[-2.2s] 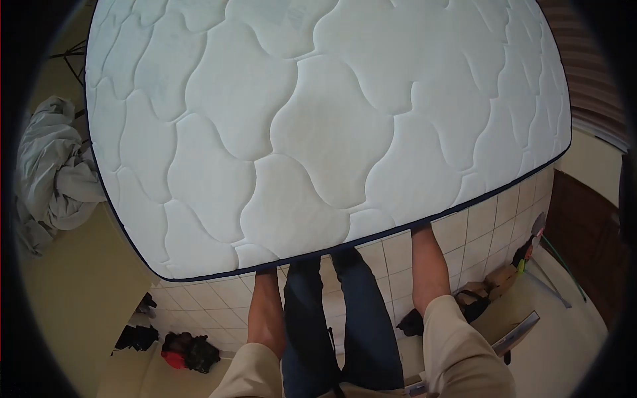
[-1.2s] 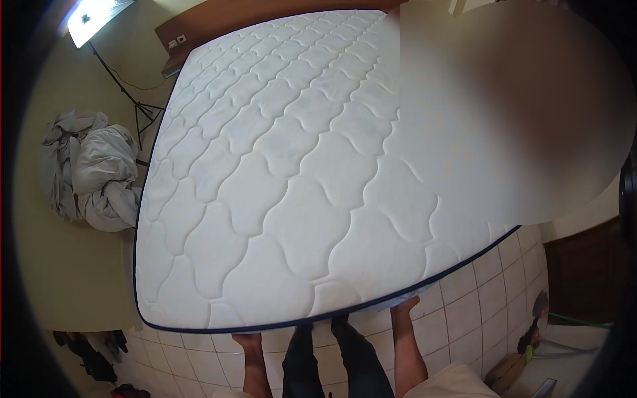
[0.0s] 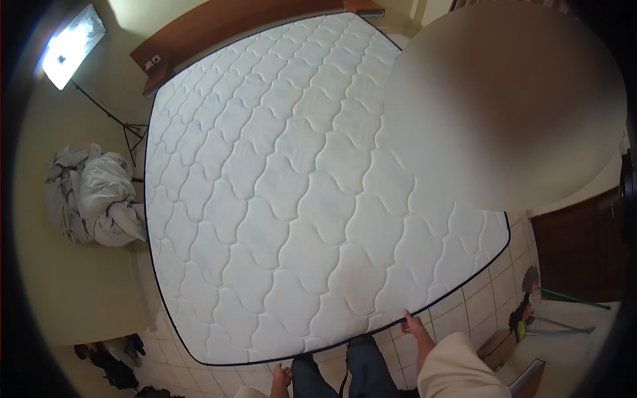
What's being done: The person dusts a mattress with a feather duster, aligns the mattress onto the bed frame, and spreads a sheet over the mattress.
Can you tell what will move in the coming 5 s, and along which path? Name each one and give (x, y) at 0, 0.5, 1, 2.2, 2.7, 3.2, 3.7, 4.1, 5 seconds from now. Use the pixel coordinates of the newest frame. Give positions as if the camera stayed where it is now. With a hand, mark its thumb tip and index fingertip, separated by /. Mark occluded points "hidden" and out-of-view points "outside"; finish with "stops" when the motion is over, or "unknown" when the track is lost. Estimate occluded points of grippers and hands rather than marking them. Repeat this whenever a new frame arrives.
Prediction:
white quilted mattress: (304, 164) (288, 177) (283, 202) (315, 138) stops
left hand: (279, 360)/(289, 364) (251, 355)/(254, 356) (241, 360)/(242, 364) (183, 360)/(188, 360) (142, 342)/(148, 343) (111, 312)/(115, 314) (101, 291)/(105, 291) (78, 263)/(79, 262) (71, 230)/(72, 226)
right hand: (404, 310)/(402, 321) (361, 356)/(366, 356) (340, 335)/(336, 346) (203, 364)/(208, 365) (232, 362)/(239, 364) (97, 369)/(99, 366) (82, 341)/(85, 344) (97, 248)/(101, 249) (66, 196)/(73, 194)

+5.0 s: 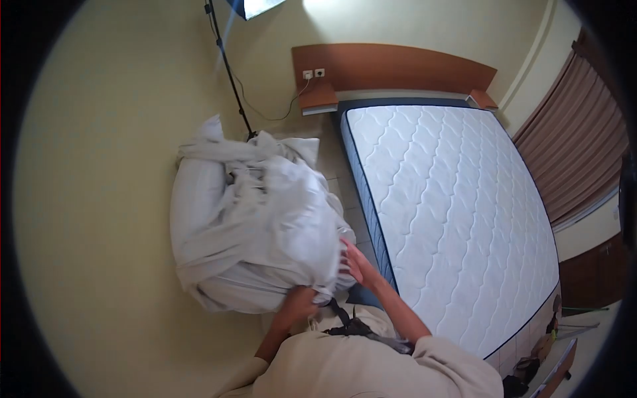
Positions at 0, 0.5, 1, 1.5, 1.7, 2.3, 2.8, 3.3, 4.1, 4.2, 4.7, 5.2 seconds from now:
white bed sheet: (269, 229) (285, 239) (482, 238) (525, 297) (525, 311) (482, 338) (492, 387) outside (464, 385) (458, 378) (517, 332) (536, 269)
left hand: (318, 306)/(316, 297) (204, 229)/(175, 213) (196, 228)/(171, 214) (300, 254)/(295, 239) (396, 299)/(393, 295) (469, 324)/(468, 320) outside outside outside outside (496, 314)/(495, 304) (444, 370)/(443, 347)
right hand: (345, 249)/(338, 244) (353, 265)/(351, 264) (551, 273)/(550, 265) (568, 343)/(574, 330) (563, 356)/(570, 346) (485, 373)/(501, 364) outside unknown

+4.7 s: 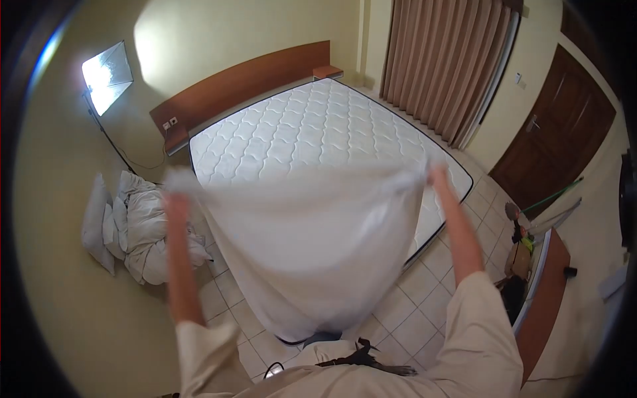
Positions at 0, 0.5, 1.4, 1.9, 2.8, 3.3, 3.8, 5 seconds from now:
white bed sheet: (309, 234) (304, 153) (326, 137) (319, 87) (339, 203) (338, 226) (325, 56) (362, 159)
left hand: (171, 196)/(171, 190) (154, 252)/(158, 238) (184, 134)/(188, 131) (160, 171)/(155, 160) (241, 290)/(246, 283) (262, 332)/(262, 334) (180, 20)/(170, 14) (417, 202)/(416, 203)
right hand: (429, 167)/(429, 168) (434, 163)/(434, 160) (406, 61)/(400, 62) (420, 86)/(419, 85) (459, 210)/(450, 213) (491, 265)/(488, 271) (424, 5)/(419, 4) (411, 179)/(404, 188)

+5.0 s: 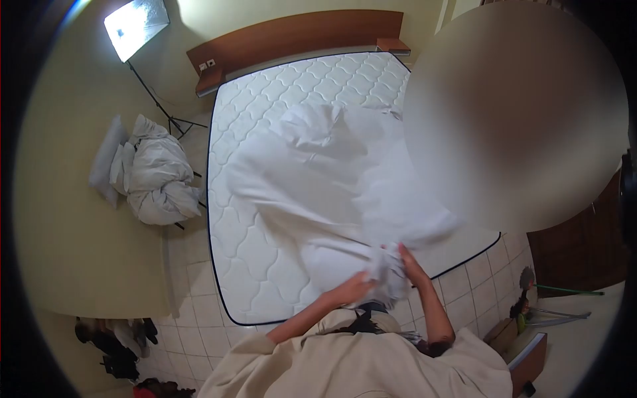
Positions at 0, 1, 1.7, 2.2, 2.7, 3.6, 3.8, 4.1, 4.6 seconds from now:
white bed sheet: (343, 194) (420, 198) (407, 210) (428, 208) (440, 203) (363, 211) (373, 190) (375, 39) (331, 47)
left hand: (378, 284)/(381, 280) (282, 220)/(288, 213) (292, 273)/(290, 265) (426, 288)/(434, 278) (309, 265)/(307, 262) (266, 306)/(266, 303) (268, 210)/(268, 208) unknown
right hand: (396, 245)/(385, 248) (565, 251)/(559, 246) (563, 244)/(556, 238) (593, 260)/(588, 254) unknown

